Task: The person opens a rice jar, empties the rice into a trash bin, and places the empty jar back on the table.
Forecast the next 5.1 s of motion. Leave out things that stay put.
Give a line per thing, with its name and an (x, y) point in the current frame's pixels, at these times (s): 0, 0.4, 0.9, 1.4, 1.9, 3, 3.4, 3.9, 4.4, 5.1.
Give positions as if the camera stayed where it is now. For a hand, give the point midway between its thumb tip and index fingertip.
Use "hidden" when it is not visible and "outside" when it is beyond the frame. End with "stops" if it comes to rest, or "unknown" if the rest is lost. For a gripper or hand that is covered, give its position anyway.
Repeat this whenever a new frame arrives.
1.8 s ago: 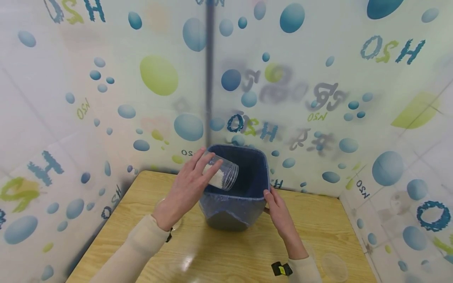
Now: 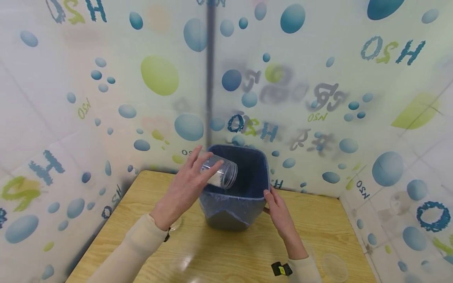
clear plastic rice jar: (219, 171) (221, 172) (223, 172) (224, 174) (226, 175) (218, 171) (212, 174) (193, 183) (177, 195) (180, 219)
left hand: (210, 171) (208, 170) (210, 171) (210, 171) (212, 170) (209, 174) (201, 175) (183, 185) (172, 198) (180, 217)

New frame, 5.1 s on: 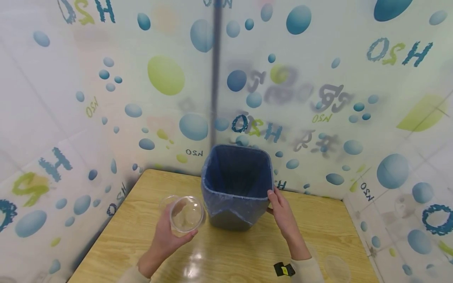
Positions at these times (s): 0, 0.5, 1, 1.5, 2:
clear plastic rice jar: (185, 217) (191, 227) (195, 236) stops
left hand: (184, 215) (189, 224) (190, 234) stops

